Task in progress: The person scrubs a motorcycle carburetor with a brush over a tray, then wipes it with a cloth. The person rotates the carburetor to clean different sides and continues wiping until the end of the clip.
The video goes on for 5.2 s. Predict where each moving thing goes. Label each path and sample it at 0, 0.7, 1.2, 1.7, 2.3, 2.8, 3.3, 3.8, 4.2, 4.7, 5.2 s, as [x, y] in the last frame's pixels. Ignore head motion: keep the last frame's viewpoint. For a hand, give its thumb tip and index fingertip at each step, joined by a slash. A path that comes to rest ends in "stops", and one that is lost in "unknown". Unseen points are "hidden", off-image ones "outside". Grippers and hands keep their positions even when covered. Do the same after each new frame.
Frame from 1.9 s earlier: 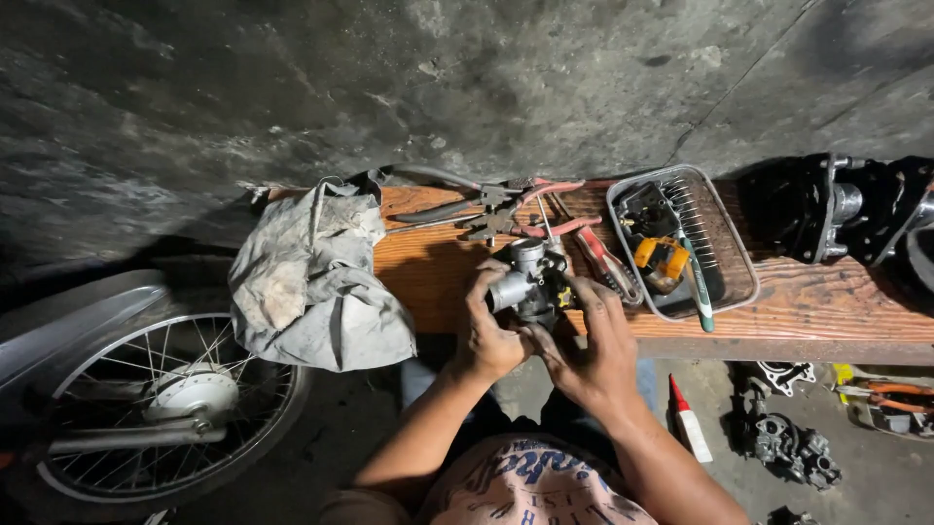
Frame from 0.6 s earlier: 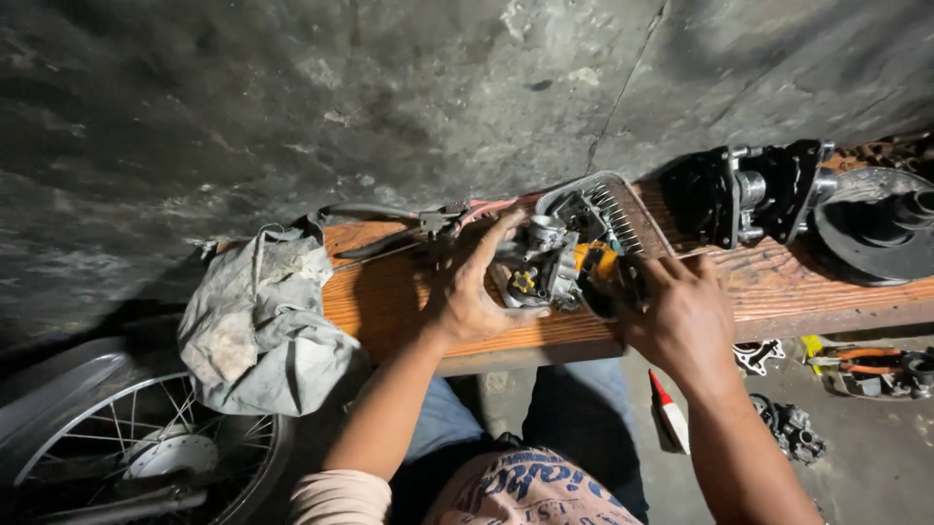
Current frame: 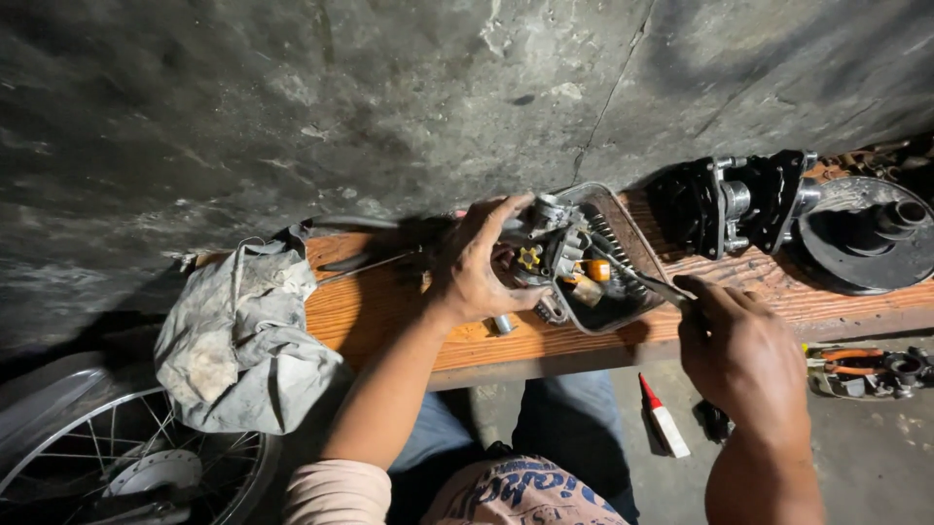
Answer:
silver metal carburetor: [544, 249] [542, 264] [541, 271] [548, 283] [544, 287] [545, 285] [535, 277] [532, 272] [541, 279] [538, 271] [542, 286]
green and white toothbrush: [664, 290] [663, 264] [633, 276] [622, 276] [630, 280] [661, 270] [650, 258] [633, 266] [667, 252] [632, 260] [632, 265]
left hand: [547, 291]/[526, 198] [543, 303]/[534, 223] [538, 311]/[531, 229] [546, 321]/[546, 244] [543, 320]/[552, 254] [543, 324]/[550, 254] [534, 318]/[529, 239] [538, 309]/[523, 231] [541, 317]/[531, 237] [529, 312]/[520, 234] [520, 333]/[525, 246]
right hand: [689, 310]/[685, 283] [703, 305]/[691, 309] [682, 296]/[673, 281] [662, 287]/[654, 302] [664, 277]/[700, 304] [692, 272]/[709, 294] [684, 255]/[717, 276] [642, 263]/[676, 244] [698, 258]/[737, 301] [668, 261]/[704, 305] [660, 267]/[669, 293]

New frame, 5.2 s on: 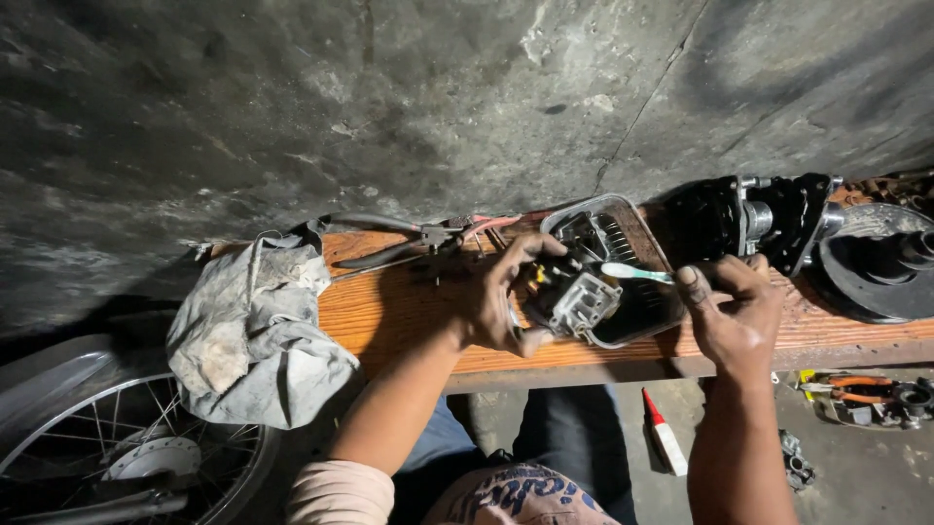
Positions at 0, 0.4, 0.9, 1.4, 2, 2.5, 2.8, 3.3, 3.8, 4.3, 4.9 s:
silver metal carburetor: [571, 292] [569, 288] [569, 273] [566, 271] [564, 252] [562, 255] [555, 251] [556, 255] [576, 282] [584, 285] [570, 267]
green and white toothbrush: [660, 277] [672, 277] [662, 277] [664, 278] [657, 275] [657, 272] [652, 279] [651, 283] [708, 285] [651, 264] [661, 279]
left hand: [546, 338]/[555, 251] [531, 320]/[555, 248] [530, 288]/[542, 247] [520, 264]/[520, 264] [510, 250]/[549, 251] [512, 244]/[548, 239] [491, 232]/[551, 229] [478, 245]/[536, 252] [568, 329]/[566, 268] [578, 324]/[579, 272] [566, 301]/[559, 262]
right hand: [689, 280]/[694, 308] [704, 272]/[739, 318] [687, 284]/[684, 299] [690, 284]/[680, 285] [687, 285]/[682, 289] [688, 279]/[674, 286] [689, 288]/[697, 315] [677, 288]/[687, 283] [742, 292]/[737, 308] [687, 270]/[709, 316] [699, 287]/[708, 314]

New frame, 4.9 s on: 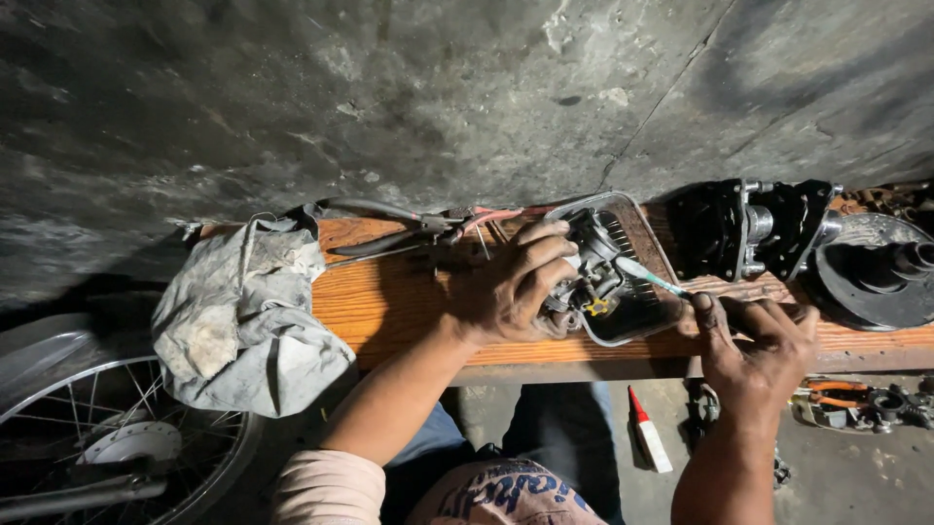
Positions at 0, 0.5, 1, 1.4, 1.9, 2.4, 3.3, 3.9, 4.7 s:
green and white toothbrush: [668, 286] [651, 272] [669, 281] [671, 274] [672, 285] [664, 276] [659, 288] [683, 288] [661, 281]
left hand: [579, 307]/[573, 267] [577, 297]/[577, 268] [580, 313]/[572, 272] [578, 305]/[573, 277] [576, 317]/[563, 274] [589, 309]/[582, 288] [569, 295]/[575, 258] [583, 312]/[580, 250] [589, 298]/[572, 253]
right hand: [707, 296]/[715, 323] [690, 275]/[701, 321] [699, 287]/[702, 322] [702, 282]/[697, 293] [703, 297]/[708, 331] [689, 269]/[684, 290] [665, 278]/[697, 289] [726, 314]/[730, 316] [695, 291]/[709, 321]

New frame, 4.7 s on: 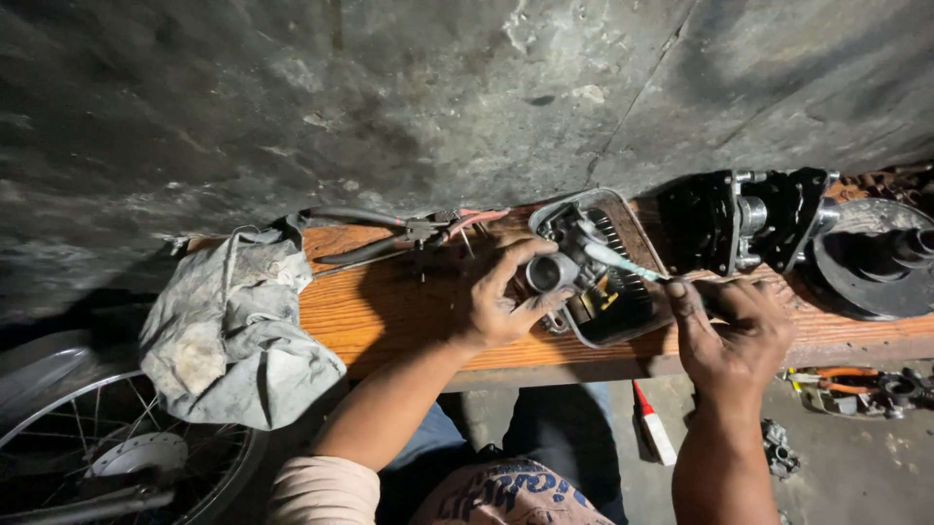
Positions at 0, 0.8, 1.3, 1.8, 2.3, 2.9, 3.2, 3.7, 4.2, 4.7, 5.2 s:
silver metal carburetor: [563, 262] [554, 260] [555, 260] [552, 259] [553, 256] [552, 259] [552, 256] [548, 255] [541, 256] [533, 249] [535, 250]
green and white toothbrush: [644, 273] [627, 277] [635, 277] [633, 279] [644, 281] [640, 280] [657, 284] [649, 293] [649, 284] [609, 289] [608, 289]
left hand: [569, 294]/[550, 249] [551, 293]/[526, 244] [553, 294]/[530, 247] [557, 292]/[529, 246] [551, 288]/[524, 243] [547, 288]/[525, 242] [543, 285]/[519, 239] [537, 283]/[514, 235] [539, 286]/[501, 245] [536, 266]/[497, 238] [542, 277]/[499, 241]
right hand: [678, 281]/[694, 310] [652, 296]/[668, 300] [663, 290]/[687, 288] [662, 295]/[701, 331] [672, 302]/[700, 290] [677, 295]/[688, 283] [691, 304]/[698, 312] [683, 309]/[698, 346] [683, 311]/[680, 314] [643, 307]/[653, 312] [628, 311]/[645, 308]

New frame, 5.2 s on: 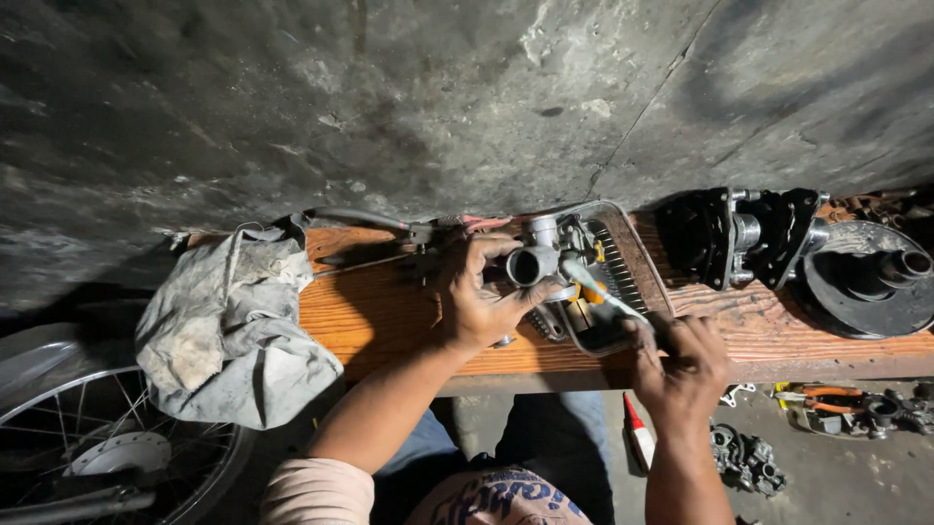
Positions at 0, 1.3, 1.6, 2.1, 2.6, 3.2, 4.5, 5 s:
green and white toothbrush: [614, 302] [620, 306] [629, 305] [641, 313] [649, 304] [634, 302] [619, 309] [656, 301]
left hand: [554, 287]/[513, 249] [557, 294]/[522, 250] [556, 294]/[521, 249] [555, 288]/[517, 246] [550, 286]/[518, 242] [535, 270]/[515, 236] [536, 268]/[520, 233] [526, 262]/[510, 228]
right hand: [633, 325]/[650, 322] [646, 331]/[666, 343] [654, 327]/[669, 322] [667, 333]/[706, 380] [679, 334]/[679, 362] [661, 319]/[655, 337] [646, 326]/[646, 335] [679, 318]/[676, 331]

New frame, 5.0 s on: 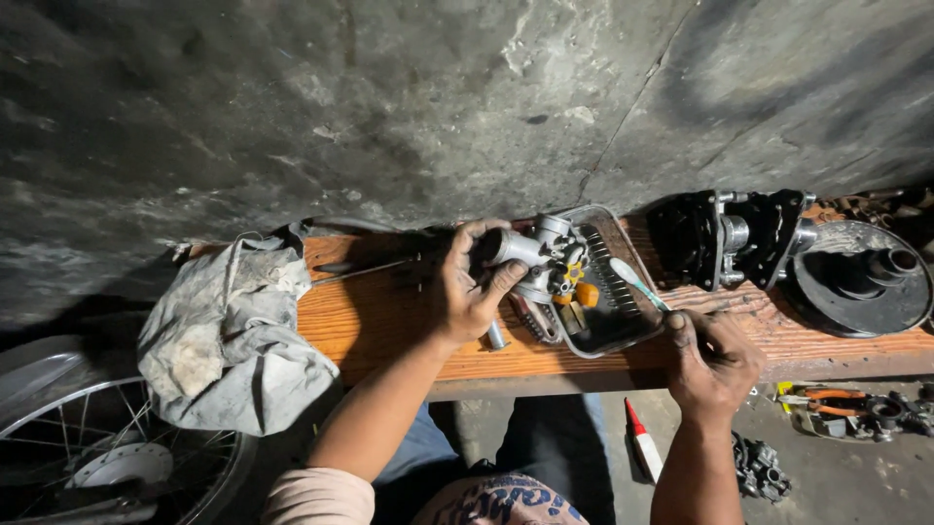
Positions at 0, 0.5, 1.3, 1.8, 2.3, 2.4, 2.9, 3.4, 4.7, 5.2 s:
green and white toothbrush: [654, 299] [630, 299] [634, 298] [664, 297] [621, 297] [612, 294] [659, 293] [666, 300] [652, 293] [635, 316]
left hand: [524, 260]/[509, 227] [530, 266]/[516, 235] [542, 287]/[511, 244] [552, 289]/[530, 253] [548, 296]/[542, 267] [547, 300]/[542, 273] [542, 291]/[529, 257] [524, 281]/[527, 256] [532, 275]/[503, 234] [540, 281]/[510, 241]
right hand: [676, 315]/[674, 328] [656, 317]/[654, 329] [636, 336]/[676, 311] [689, 322]/[700, 342] [657, 319]/[665, 341] [645, 315]/[654, 335] [687, 314]/[695, 311] [693, 317]/[705, 317] [677, 318]/[687, 310] [676, 340]/[674, 339]

